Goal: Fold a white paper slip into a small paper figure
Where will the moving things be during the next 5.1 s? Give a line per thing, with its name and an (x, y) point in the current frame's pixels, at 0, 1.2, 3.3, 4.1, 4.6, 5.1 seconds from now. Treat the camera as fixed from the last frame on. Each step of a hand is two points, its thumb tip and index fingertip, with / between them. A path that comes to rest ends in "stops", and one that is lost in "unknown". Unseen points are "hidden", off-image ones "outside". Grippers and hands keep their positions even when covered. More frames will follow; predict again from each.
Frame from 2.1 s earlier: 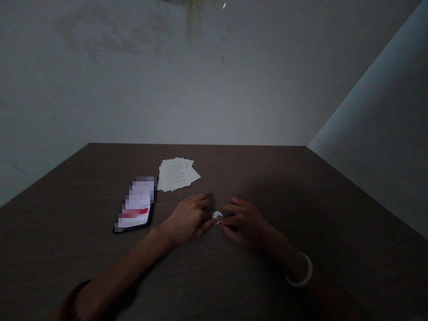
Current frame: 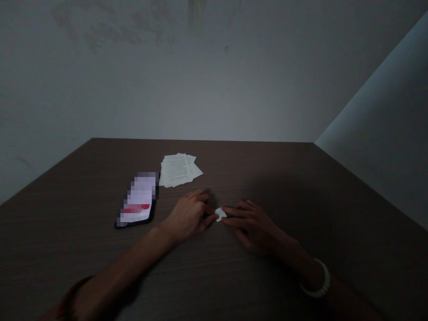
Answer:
small folded white paper slip: (220, 214) (221, 214) (222, 219) (220, 219) (219, 219) (209, 220)
left hand: (216, 217)/(210, 219) (218, 219)/(218, 213) (214, 226)/(210, 235) (212, 239)/(217, 235) (217, 240)/(217, 239) (202, 228)/(207, 228)
right hand: (237, 228)/(222, 222) (236, 231)/(231, 233) (232, 232)/(220, 223) (230, 229)/(222, 223) (226, 227)/(221, 219) (212, 223)/(213, 214)

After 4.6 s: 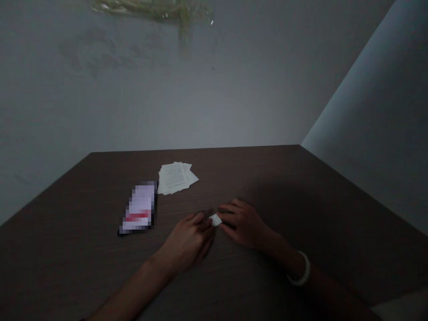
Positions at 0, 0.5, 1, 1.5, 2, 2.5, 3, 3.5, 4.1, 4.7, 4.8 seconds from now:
small folded white paper slip: (215, 219) (206, 220) (197, 215) (197, 217) (197, 216) (196, 216) (196, 215) (195, 214) (198, 215) (200, 217) (200, 217)
left hand: (213, 237)/(214, 237) (199, 227)/(205, 228) (192, 217)/(197, 218) (193, 216)/(198, 224) (193, 215)/(196, 222) (192, 219)/(197, 220) (193, 218)/(198, 221) (195, 217)/(196, 219) (194, 218)/(198, 216) (189, 225)/(199, 217) (189, 225)/(199, 216)
right hand: (221, 225)/(217, 219) (209, 223)/(209, 215) (199, 216)/(197, 217) (201, 215)/(197, 216) (201, 214)/(198, 215) (199, 218)/(197, 220) (201, 217)/(199, 222) (201, 218)/(200, 224) (206, 216)/(205, 216) (212, 216)/(202, 212) (211, 216)/(201, 212)

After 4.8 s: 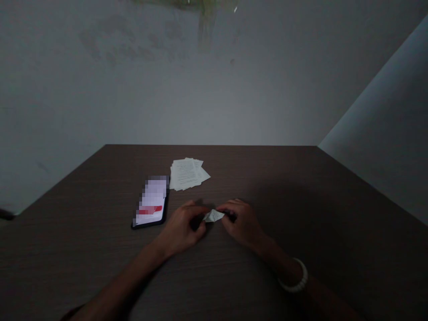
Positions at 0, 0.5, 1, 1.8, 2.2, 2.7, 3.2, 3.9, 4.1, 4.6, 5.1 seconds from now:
left hand: (203, 224)/(213, 215) (204, 225)/(214, 217) (209, 218)/(210, 227) (208, 221)/(212, 225) (207, 224)/(212, 225) (207, 227)/(211, 228) (205, 228)/(206, 234) (209, 226)/(209, 230) (210, 225)/(210, 227) stops
right hand: (224, 216)/(215, 211) (215, 216)/(217, 218) (212, 218)/(212, 220) (216, 218)/(215, 220) (218, 221)/(215, 221) (219, 223)/(216, 223) (219, 223)/(218, 225) (218, 223)/(218, 225) stops

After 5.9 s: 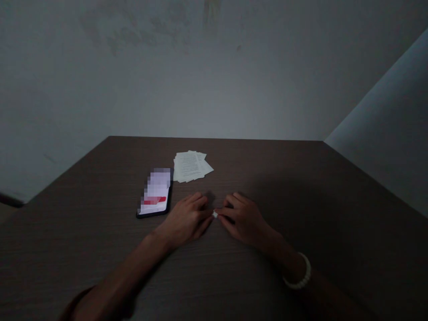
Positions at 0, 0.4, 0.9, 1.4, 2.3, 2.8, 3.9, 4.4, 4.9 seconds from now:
left hand: (212, 217)/(211, 218) (212, 218)/(209, 219) (212, 217)/(208, 220) (212, 217)/(209, 219) (212, 217)/(208, 220) (212, 217)/(207, 220) (216, 221)/(219, 223) (218, 223)/(221, 222) (214, 218)/(217, 218)
right hand: (219, 215)/(216, 214) (221, 213)/(219, 215) (223, 214)/(214, 217) (225, 216)/(215, 218) (227, 249)/(215, 224) (230, 243)/(222, 222) (231, 235)/(223, 220) (235, 234)/(230, 221) (240, 235)/(227, 225)

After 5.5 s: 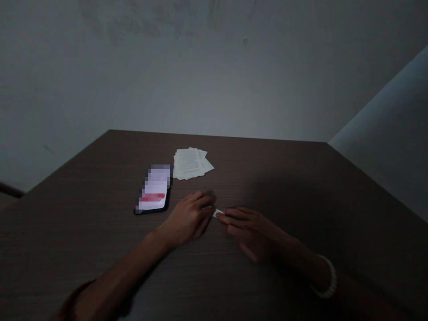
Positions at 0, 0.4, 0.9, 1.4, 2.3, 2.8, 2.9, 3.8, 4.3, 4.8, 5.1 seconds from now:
left hand: (211, 215)/(213, 217) (213, 214)/(215, 217) (211, 216)/(214, 214) (210, 218)/(219, 216) (211, 219)/(216, 217) (209, 217)/(217, 212) (209, 216)/(215, 212) (210, 218)/(218, 209) (202, 218)/(200, 221) (208, 217)/(215, 211) (207, 219)/(217, 207)
right hand: (238, 241)/(223, 234) (238, 245)/(223, 235) (234, 244)/(222, 234) (234, 245)/(222, 234) (233, 244)/(216, 225) (234, 244)/(217, 226) (234, 244)/(217, 225) (231, 242)/(217, 226) (231, 242)/(217, 223) (230, 241)/(219, 229) (230, 241)/(219, 231)

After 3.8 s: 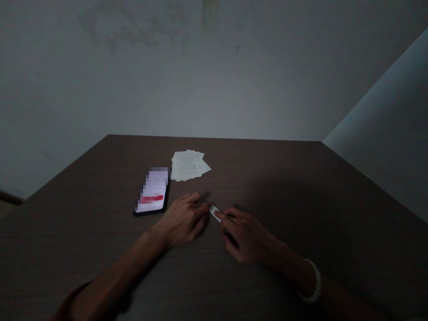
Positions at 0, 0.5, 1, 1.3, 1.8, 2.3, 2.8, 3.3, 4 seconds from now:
small folded white paper slip: (215, 213) (214, 211) (214, 212) (215, 213) (214, 213) (214, 212) (207, 210) (210, 207) (211, 208)
left hand: (206, 217)/(214, 208) (199, 217)/(196, 220) (204, 216)/(211, 210) (203, 217)/(213, 206) (209, 215)/(208, 214) (207, 214)/(208, 214) (206, 211)/(205, 215) stops
right hand: (226, 239)/(213, 224) (226, 239)/(213, 221) (225, 238)/(215, 227) (225, 238)/(214, 228) (222, 231)/(211, 220) (221, 214)/(219, 209) (212, 211)/(214, 212) (214, 208)/(216, 210) (217, 208)/(217, 212)

